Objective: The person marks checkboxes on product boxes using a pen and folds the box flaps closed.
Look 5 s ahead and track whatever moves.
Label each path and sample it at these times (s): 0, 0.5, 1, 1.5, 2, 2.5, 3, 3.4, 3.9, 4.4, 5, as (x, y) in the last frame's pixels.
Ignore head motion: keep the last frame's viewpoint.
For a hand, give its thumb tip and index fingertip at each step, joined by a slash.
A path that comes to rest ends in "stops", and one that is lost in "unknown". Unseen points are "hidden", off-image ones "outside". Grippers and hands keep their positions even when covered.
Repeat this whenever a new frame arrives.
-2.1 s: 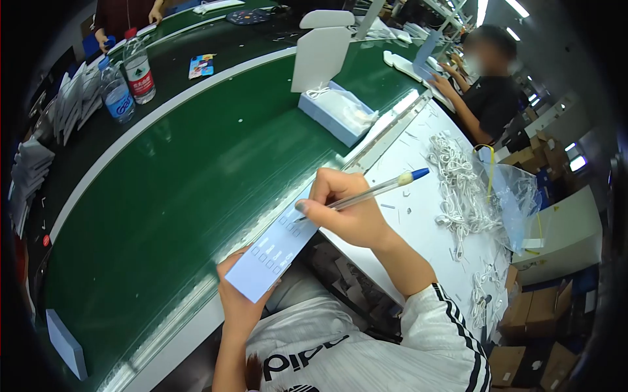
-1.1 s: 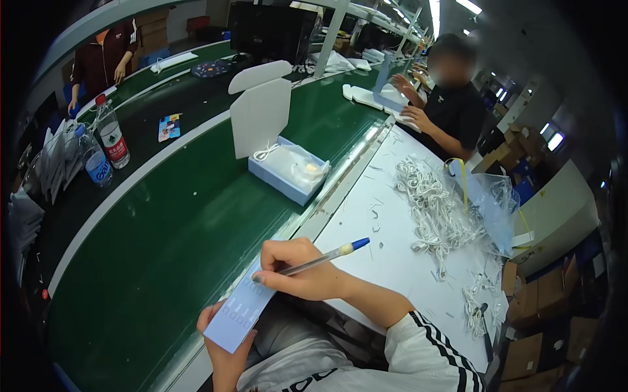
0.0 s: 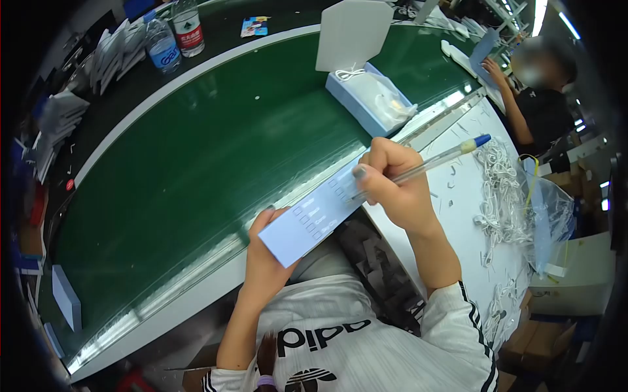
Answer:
clear pen with blue cap: (424, 168) (424, 174) (422, 178) (432, 169) (489, 187) (402, 186) (309, 190) (219, 230) (377, 139) (352, 170) (349, 79)
light blue product box: (314, 216) (318, 211) (317, 214) (318, 212) (375, 191) (323, 184) (205, 255) (127, 222) stops
light blue product box: (369, 98) (369, 98) (369, 98) (369, 98) (369, 98) (369, 98) (369, 98) (369, 98) (369, 98) (360, 145) (325, 199)
left hand: (303, 250)/(269, 206) (305, 251)/(278, 210) (305, 250)/(277, 211) (305, 252)/(273, 210) (298, 262)/(252, 208) (283, 241)/(255, 208) (154, 258)/(169, 245) (168, 298)/(146, 279) (220, 236)/(210, 217) (254, 235)/(254, 217) (217, 111)/(205, 93)
right hand: (358, 179)/(379, 187) (354, 177)/(379, 191) (354, 179)/(380, 192) (360, 175)/(379, 190) (451, 168)/(448, 163) (354, 178)/(372, 152) (269, 193)/(282, 187) (202, 220)/(217, 211) (370, 116)/(381, 118) (355, 158)/(359, 149) (326, 76)/(343, 68)

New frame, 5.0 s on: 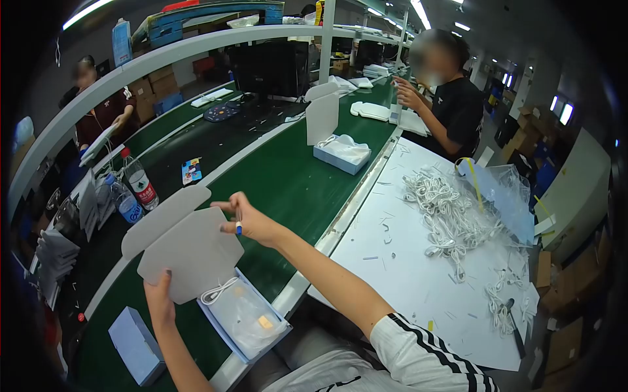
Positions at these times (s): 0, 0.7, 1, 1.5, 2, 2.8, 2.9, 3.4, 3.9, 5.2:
clear pen with blue cap: (238, 220) (250, 286) (259, 296) (254, 272) (275, 292) (290, 295) (291, 295) (298, 265) (298, 297) (273, 325)
light blue product box: (241, 314) (238, 314) (242, 317) (245, 318) (252, 321) (251, 322) (252, 324) (236, 325) (235, 319) (228, 327)
left hand: (167, 271)/(157, 257) (168, 311)/(180, 292) (187, 302)/(202, 290) (194, 301)/(208, 286) (222, 330)/(231, 309) (248, 361)/(249, 342) (256, 357)/(253, 339) (258, 361)/(217, 331) (212, 347)/(171, 318) (204, 353)/(188, 340)
right hand: (221, 226)/(232, 213) (225, 287)/(222, 264) (247, 306)/(239, 273) (228, 281)/(230, 274) (264, 309)/(262, 294) (281, 320)/(273, 307) (282, 320)/(273, 307) (285, 292)/(272, 274) (268, 316)/(263, 281) (254, 290)/(266, 296)

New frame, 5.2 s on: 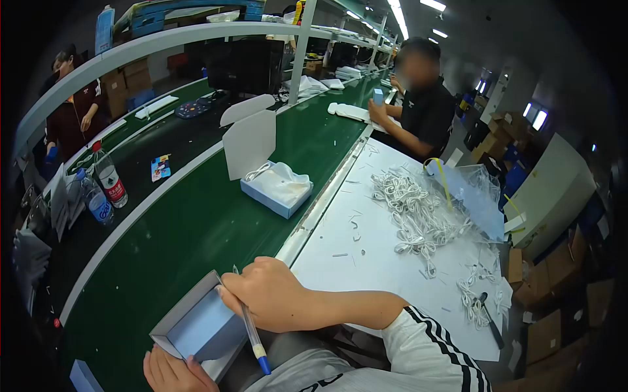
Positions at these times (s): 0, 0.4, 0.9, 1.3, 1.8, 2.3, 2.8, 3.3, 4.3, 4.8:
clear pen with blue cap: (250, 323) (255, 327) (260, 322) (256, 325) (271, 321) (267, 322) (261, 327) (294, 301) (246, 285) (248, 284)
light blue product box: (204, 328) (207, 326) (213, 323) (207, 320) (218, 315) (219, 313) (223, 311) (241, 315) (242, 330) (244, 330)
left hand: (183, 357)/(165, 344) (192, 362)/(175, 350) (188, 375)/(178, 366) (201, 363)/(182, 353) (183, 356)/(171, 346) (189, 354)/(172, 344) (201, 346)/(176, 329) (222, 354)/(171, 343) (231, 355)/(215, 342) (232, 354)/(217, 341)
right hand: (229, 288)/(242, 294) (231, 286)/(242, 290) (233, 285)/(243, 290) (228, 285)/(240, 293) (231, 295)/(242, 299) (236, 289)/(246, 293) (233, 322)/(249, 317) (272, 279)/(281, 272) (219, 314)/(234, 309) unknown

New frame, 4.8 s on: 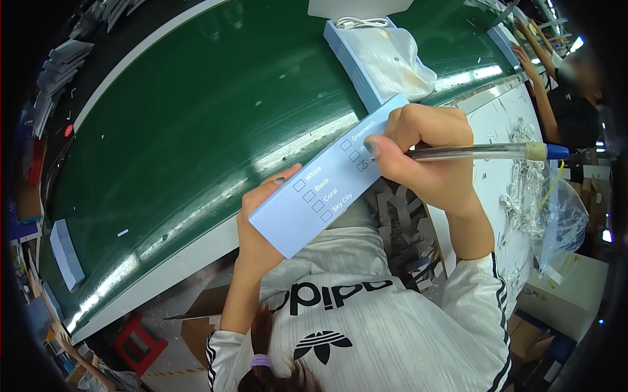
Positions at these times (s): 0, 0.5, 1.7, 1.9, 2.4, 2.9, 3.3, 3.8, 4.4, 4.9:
clear pen with blue cap: (469, 148) (469, 147) (418, 83) (417, 84) (412, 82) (438, 96) (447, 61) (402, 57) (376, 72) (282, 66)
light blue product box: (327, 181) (328, 177) (129, 189) (126, 192) (85, 193) (103, 191) stops
light blue product box: (379, 61) (379, 61) (353, 62) (351, 64) (347, 61) (328, 62) (328, 62) (328, 62) (328, 62) (312, 78)
left hand: (311, 217)/(300, 190) (313, 225)/(287, 174) (170, 215)/(131, 220) (166, 219)/(119, 221) (45, 160)/(56, 175) (441, 133)/(448, 84) (456, 104)/(462, 92) (412, 105)/(426, 104) (398, 103)/(401, 129) (306, 83)/(327, 96)

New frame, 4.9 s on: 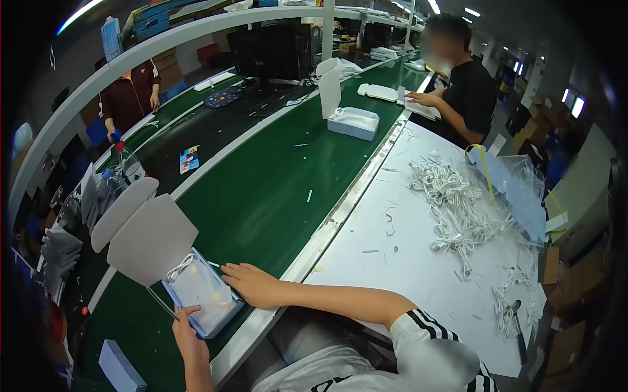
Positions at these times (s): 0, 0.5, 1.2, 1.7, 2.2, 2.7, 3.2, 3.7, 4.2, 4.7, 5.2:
clear pen with blue cap: (167, 307) (215, 262) (252, 281) (279, 244) (281, 244) (235, 204) (218, 222) (226, 288) (225, 295) stops
light blue product box: (201, 292) (248, 250) (239, 255) (235, 273) (235, 273) (235, 273) (227, 283) (229, 293) (222, 304) (214, 314) (207, 322)
left hand: (184, 311)/(201, 312) (235, 274)/(251, 278) (248, 302)/(242, 295) (266, 349)/(257, 324) (281, 383)/(269, 356) (149, 274)/(113, 260) (141, 269)/(148, 251) (198, 321)/(200, 307) unknown
right hand: (239, 285)/(228, 273) (269, 225)/(262, 220) (247, 290)/(243, 289) (264, 240)/(267, 242) (266, 237)/(270, 241) (218, 206)/(231, 194) (200, 220)/(193, 224) (218, 303)/(219, 288) (222, 314)/(217, 297) unknown

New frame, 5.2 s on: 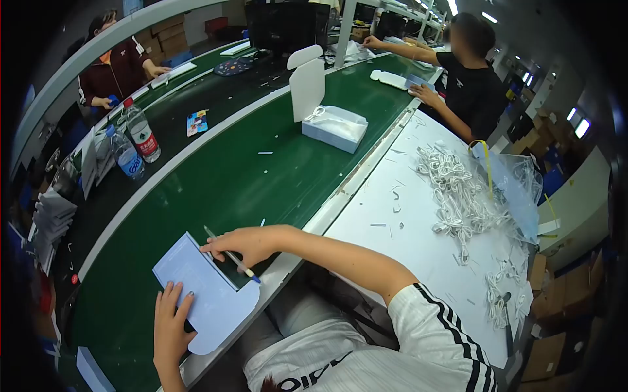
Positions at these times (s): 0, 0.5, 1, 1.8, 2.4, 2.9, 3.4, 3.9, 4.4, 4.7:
clear pen with blue cap: (234, 258) (221, 266) (220, 280) (281, 173) (329, 135) (257, 212) (251, 251) (256, 247) (257, 274) (268, 271)
light blue product box: (204, 291) (194, 296) (181, 297) (203, 296) (192, 307) (221, 287) (214, 293) (222, 298) (215, 311) (222, 307)
light blue product box: (334, 128) (334, 128) (334, 128) (334, 128) (328, 122) (326, 107) stops
left hand: (192, 328)/(189, 299) (197, 326)/(175, 299) (154, 307)/(153, 286) (192, 306)/(154, 292) (158, 325)/(130, 304) (180, 302)/(149, 274) (196, 306)/(164, 295) (204, 321)/(175, 309) (189, 328)/(171, 315) (183, 333)/(167, 313)
right hand: (242, 278)/(226, 264) (231, 292)/(220, 271) (209, 305)/(208, 259) (273, 168)/(283, 164) (324, 130)/(327, 127) (224, 206)/(217, 205) (226, 231)/(241, 231) (240, 236)/(246, 226) (245, 262)/(246, 257) (243, 262)/(248, 257)

